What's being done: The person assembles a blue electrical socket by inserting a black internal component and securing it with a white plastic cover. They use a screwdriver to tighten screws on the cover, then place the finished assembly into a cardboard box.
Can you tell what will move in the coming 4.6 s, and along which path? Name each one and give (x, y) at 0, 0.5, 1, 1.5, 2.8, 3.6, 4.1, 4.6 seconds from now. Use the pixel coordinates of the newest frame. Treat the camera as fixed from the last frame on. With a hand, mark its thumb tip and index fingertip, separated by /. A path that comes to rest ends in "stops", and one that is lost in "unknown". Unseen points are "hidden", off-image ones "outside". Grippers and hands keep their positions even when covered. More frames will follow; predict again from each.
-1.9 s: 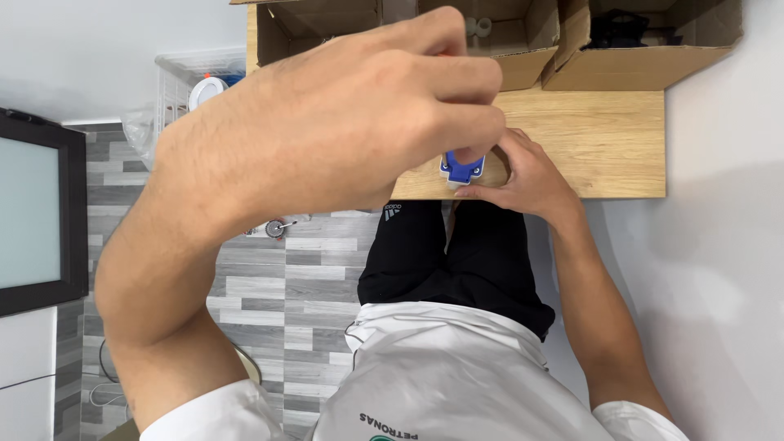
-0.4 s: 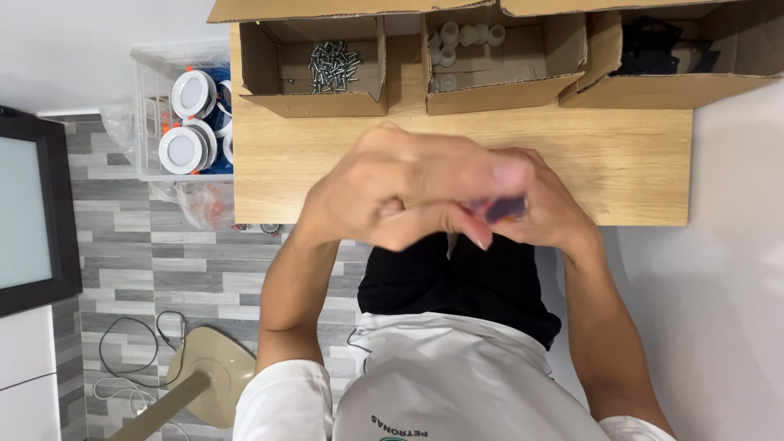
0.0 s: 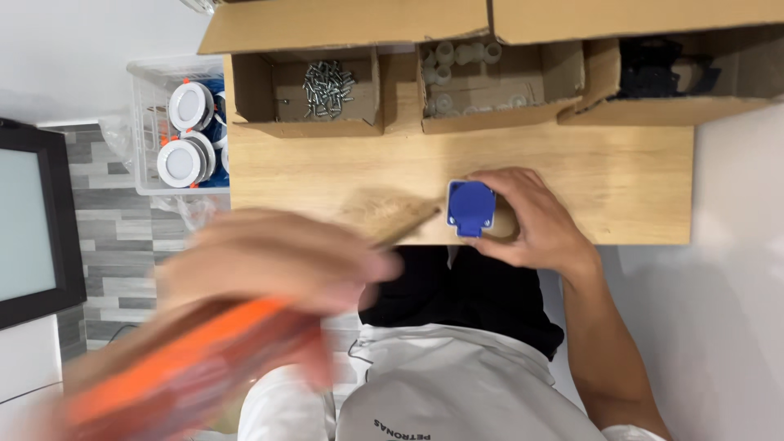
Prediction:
orange-handled screwdriver: (263, 325) (102, 210) (169, 153) (165, 155) (353, 301) (351, 291) (352, 276) (228, 295)
blue socket with white housing: (470, 207) (471, 210) (483, 200) (475, 192) (464, 174) stops
left hand: (330, 340)/(353, 294) (83, 217)/outside (190, 160)/(67, 186) (195, 156)/(83, 191) (333, 307)/(250, 312) (319, 295)/(247, 302) (323, 281)/(260, 288) (211, 302)/(65, 365)
right hand: (470, 242)/(469, 180) (466, 243)/(473, 177) (478, 238)/(495, 166) (468, 226)/(488, 157) (489, 260)/(487, 249) (480, 261)/(477, 252) (484, 247)/(484, 243) (436, 201)/(468, 161)

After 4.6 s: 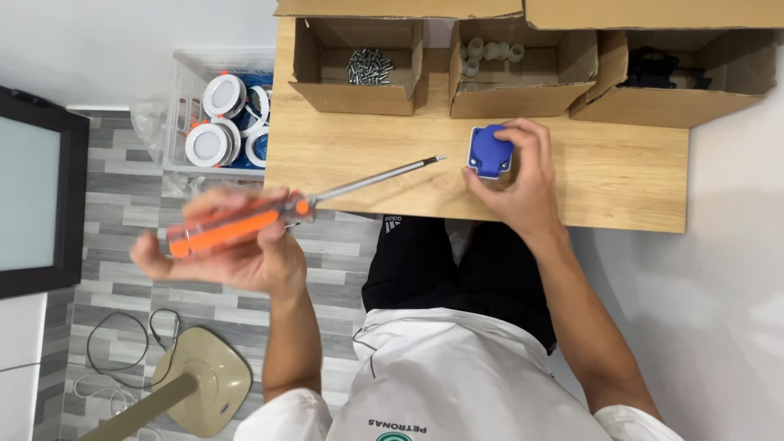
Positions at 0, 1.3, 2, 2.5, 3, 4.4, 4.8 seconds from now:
orange-handled screwdriver: (288, 209) (476, 104) (460, 110) (467, 101) (472, 124) (457, 121) (473, 119)
blue socket with white housing: (490, 152) (487, 171) stops
left hand: (271, 215)/(149, 238) (493, 144)/(475, 31) (453, 103)/(439, 95) (522, 135)/(456, 50) (412, 98)/(460, 115) (512, 100)/(428, 60) (472, 103)/(455, 101)
right hand: (466, 170)/(500, 133) (484, 195)/(482, 155) (480, 192)/(481, 153) stops

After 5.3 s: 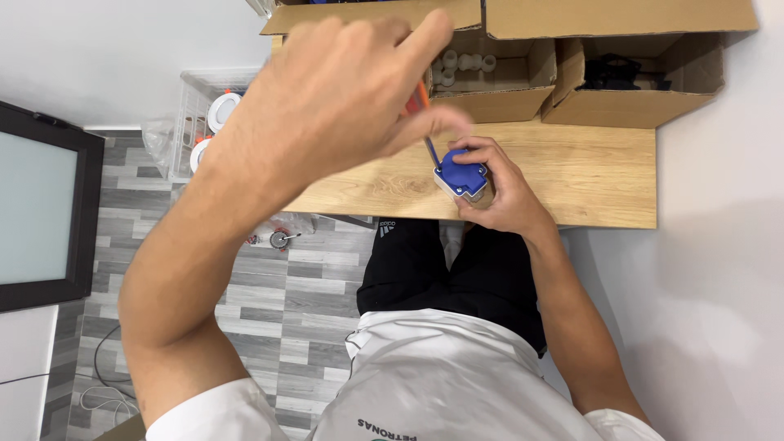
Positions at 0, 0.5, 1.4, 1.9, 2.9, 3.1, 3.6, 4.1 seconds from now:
orange-handled screwdriver: (419, 104) (435, 132) (426, 117) (424, 109) (431, 105) (437, 95) (432, 101) (436, 103)
left hand: (477, 128)/(417, 42) (377, 109)/(415, 125) (402, 112)/(415, 112) (462, 112)/(399, 78) (441, 123)/(472, 86) (458, 109)/(475, 33) (432, 103)/(447, 39) (472, 126)/(448, 48)

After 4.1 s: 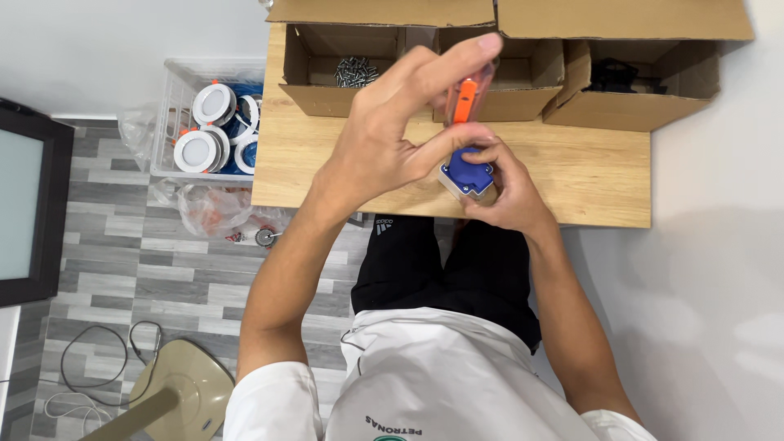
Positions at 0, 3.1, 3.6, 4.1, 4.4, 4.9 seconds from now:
orange-handled screwdriver: (464, 103) (411, 153) (412, 151) (412, 150) (408, 155) (408, 155)
left hand: (496, 128)/(484, 48) (402, 167)/(379, 157) (399, 165)/(378, 156) (403, 162)/(385, 156) (489, 210)/(467, 157) (494, 200)/(482, 147)

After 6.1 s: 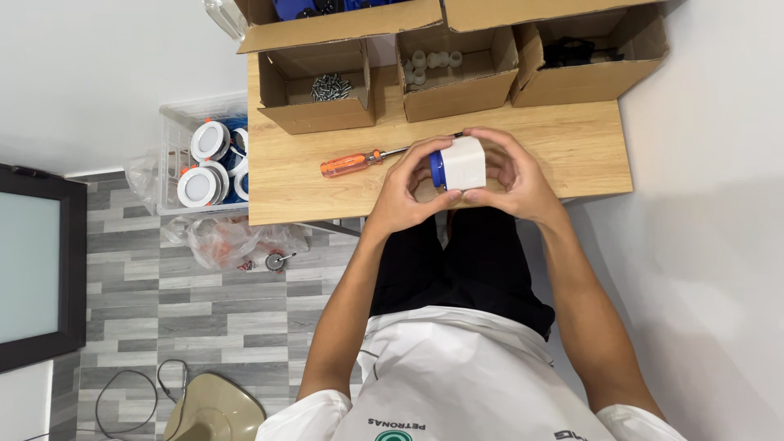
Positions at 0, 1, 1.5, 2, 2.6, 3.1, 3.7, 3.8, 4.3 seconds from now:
left hand: (460, 196)/(450, 143) (467, 192)/(460, 144) (458, 179)/(449, 134) (459, 186)/(448, 144) (463, 190)/(449, 138) (452, 174)/(438, 127) (455, 179)/(449, 143) (459, 183)/(444, 133) (438, 195)/(422, 148)
right hand: (460, 199)/(470, 130) (482, 170)/(476, 124) (474, 188)/(477, 135) (478, 166)/(475, 131) (478, 166)/(470, 125) (466, 186)/(468, 147) (472, 173)/(467, 134) (465, 185)/(461, 141) (472, 198)/(471, 141)

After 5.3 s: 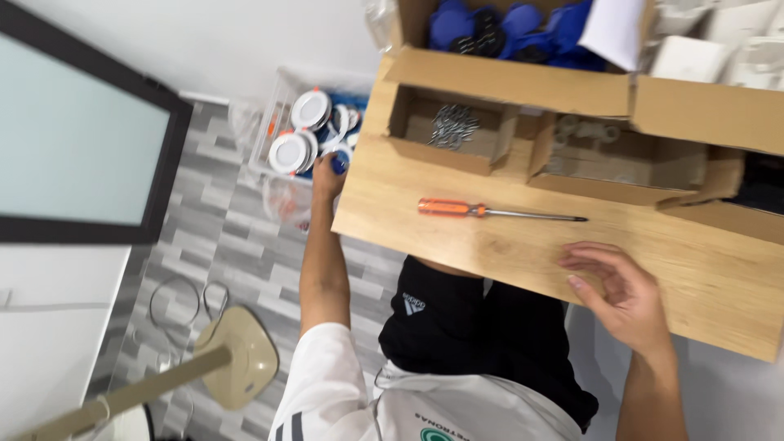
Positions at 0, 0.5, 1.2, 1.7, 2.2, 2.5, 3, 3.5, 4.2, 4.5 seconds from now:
blue socket front with black core: hidden hidden hidden outside (583, 239) (590, 260) (585, 261) (581, 262) (593, 251) (593, 251)
black ring gasket: hidden hidden hidden hidden hidden hidden hidden outside (609, 261) (600, 258)
left hand: (350, 166)/(338, 149) (318, 49)/(311, 36) (543, 33)/(562, 7) (580, 5)/outside (574, 244)/(584, 234) (602, 289)/(616, 262) (601, 299)/(616, 262) (600, 301)/(606, 239) (593, 290)/(605, 272) (587, 270)/(591, 275)
right hand: (572, 281)/(573, 253) (578, 280)/(574, 257) (582, 279)/(578, 261) (589, 277)/(590, 256) outside outside outside outside (628, 279)/(643, 272) (616, 283)/(622, 276)

